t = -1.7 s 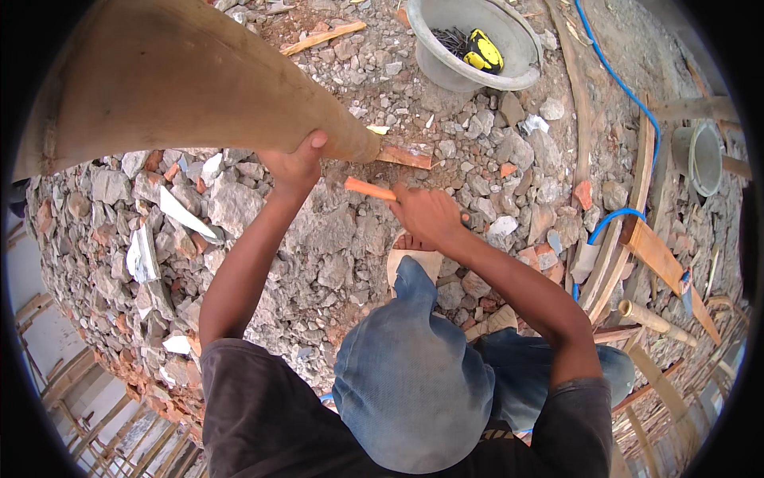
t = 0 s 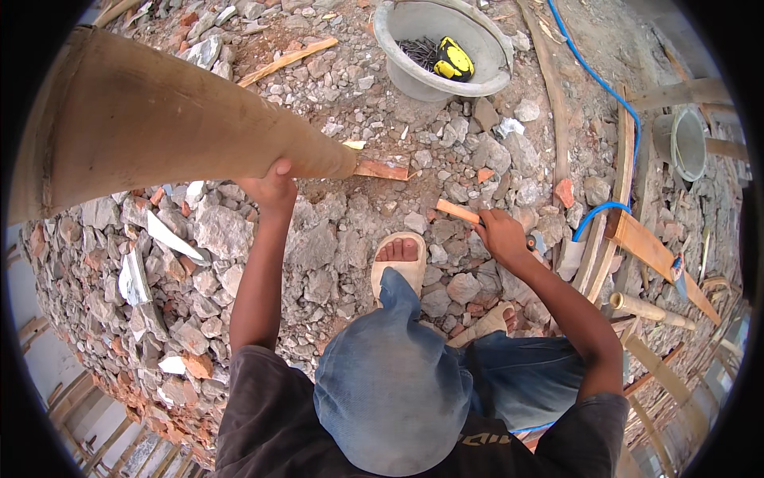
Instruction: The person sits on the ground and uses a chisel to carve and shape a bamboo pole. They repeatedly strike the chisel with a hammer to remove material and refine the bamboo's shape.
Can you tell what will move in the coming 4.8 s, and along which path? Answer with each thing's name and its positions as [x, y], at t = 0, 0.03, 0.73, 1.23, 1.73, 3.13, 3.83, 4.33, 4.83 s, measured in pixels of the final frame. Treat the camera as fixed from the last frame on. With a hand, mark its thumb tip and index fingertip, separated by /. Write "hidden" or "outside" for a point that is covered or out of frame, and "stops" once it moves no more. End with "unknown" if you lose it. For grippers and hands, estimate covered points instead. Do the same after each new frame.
small metal nail: hidden hidden hidden hidden [436, 52] hidden [363, 156] [366, 166] [380, 175]
left hand: [284, 161]/[244, 119] [286, 162]/[246, 118] [269, 191]/[236, 125] [271, 227]/[233, 130] [270, 207]/[225, 128] [243, 190]/[212, 109] [244, 204]/[203, 112] [231, 194]/[211, 106] [243, 222]/[191, 187]
right hand: [471, 227]/[477, 218] [479, 225]/[484, 215] [430, 50]/[432, 54] [430, 61]/[435, 59] [442, 48]/[443, 48] [358, 170]/[358, 164] [368, 164]/[366, 156] [373, 171]/[372, 163] [385, 188]/[383, 181]

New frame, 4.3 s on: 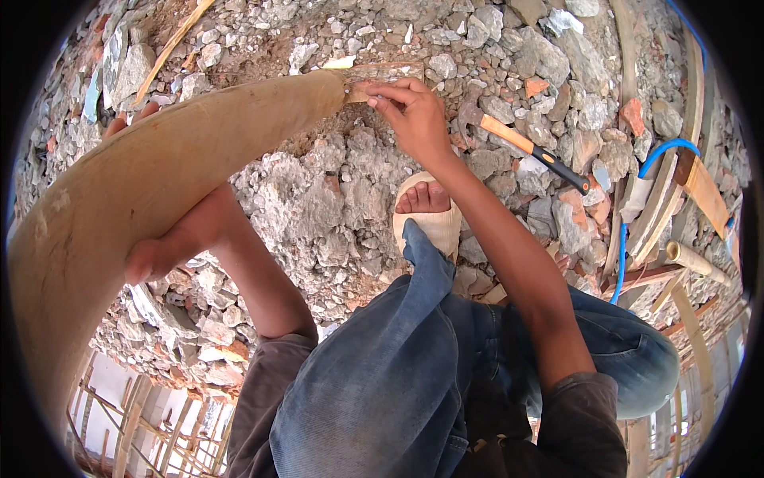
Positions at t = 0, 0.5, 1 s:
small metal nail: [363, 94] [383, 106] [414, 156]
left hand: [134, 301]/[88, 154] [179, 295]/[123, 251] [420, 161]/[415, 146]
right hand: [373, 100]/[371, 88] [393, 123]/[390, 112] [432, 164]/[430, 145]

